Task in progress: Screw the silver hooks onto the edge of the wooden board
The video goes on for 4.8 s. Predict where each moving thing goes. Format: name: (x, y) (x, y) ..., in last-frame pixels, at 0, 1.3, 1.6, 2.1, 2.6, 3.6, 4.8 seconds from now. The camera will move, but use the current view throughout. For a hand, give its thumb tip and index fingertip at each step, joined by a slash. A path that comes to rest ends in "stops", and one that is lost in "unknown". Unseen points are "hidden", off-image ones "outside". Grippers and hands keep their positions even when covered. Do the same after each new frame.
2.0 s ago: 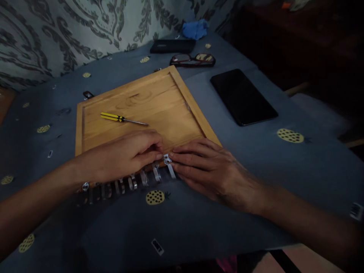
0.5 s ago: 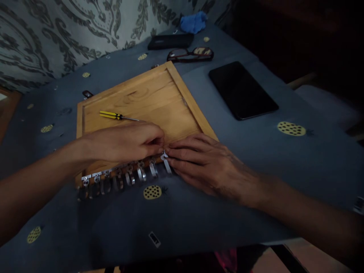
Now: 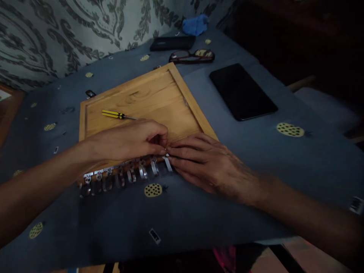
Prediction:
yellow and black screwdriver: (121, 115) (121, 115) (121, 115) (117, 120) (110, 117) (54, 111) (134, 129)
left hand: (165, 151)/(160, 153) (152, 134)/(152, 137) (103, 112)/(112, 108) (107, 123)/(109, 126) (104, 123)/(103, 118) unknown

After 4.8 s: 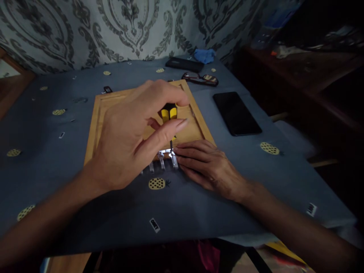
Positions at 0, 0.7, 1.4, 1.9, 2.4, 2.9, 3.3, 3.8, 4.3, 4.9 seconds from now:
yellow and black screwdriver: (170, 121) (175, 120) (173, 121) (175, 120) (175, 120) (176, 120) (182, 124) (175, 121) (163, 106) (171, 119)
left hand: (182, 116)/(186, 110) (176, 121)/(192, 104) (177, 123)/(186, 103) (181, 131)/(183, 110) (179, 127)/(183, 110) (180, 129)/(183, 111) (193, 132)/(195, 112) (178, 130)/(194, 104) (171, 119)/(180, 93) (176, 127)/(186, 111)

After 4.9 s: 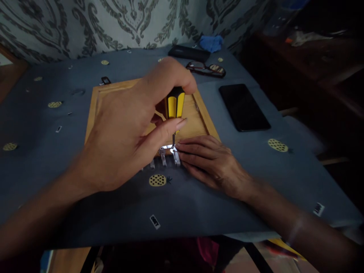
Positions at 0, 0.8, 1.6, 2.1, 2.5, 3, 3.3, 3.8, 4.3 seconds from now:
yellow and black screwdriver: (175, 111) (178, 111) (177, 127) (176, 138) (132, 106) (131, 114) stops
left hand: (181, 120)/(194, 102) (197, 111)/(204, 87) (221, 55)/(229, 100) (217, 63)/(239, 83) (118, 62)/(128, 70) (88, 94)/(89, 92) (67, 113)/(63, 108) (71, 114)/(67, 108) (69, 113)/(69, 116)
right hand: (183, 163)/(175, 159) (183, 163)/(175, 157) (183, 163)/(176, 157) (183, 163)/(175, 157) (184, 162)/(175, 158) (184, 162)/(166, 154) (183, 162)/(165, 153) (181, 161)/(171, 158) (183, 161)/(176, 158)

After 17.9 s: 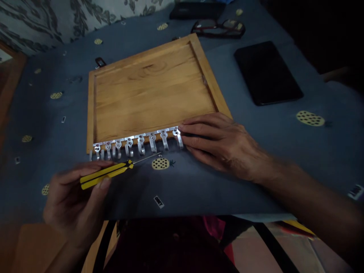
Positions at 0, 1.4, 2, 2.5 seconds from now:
yellow and black screwdriver: (117, 171) (107, 166) (98, 177) (98, 177)
left hand: (109, 176)/(94, 173) (96, 171)/(88, 166) (143, 170)/(142, 168) (144, 171)/(150, 165)

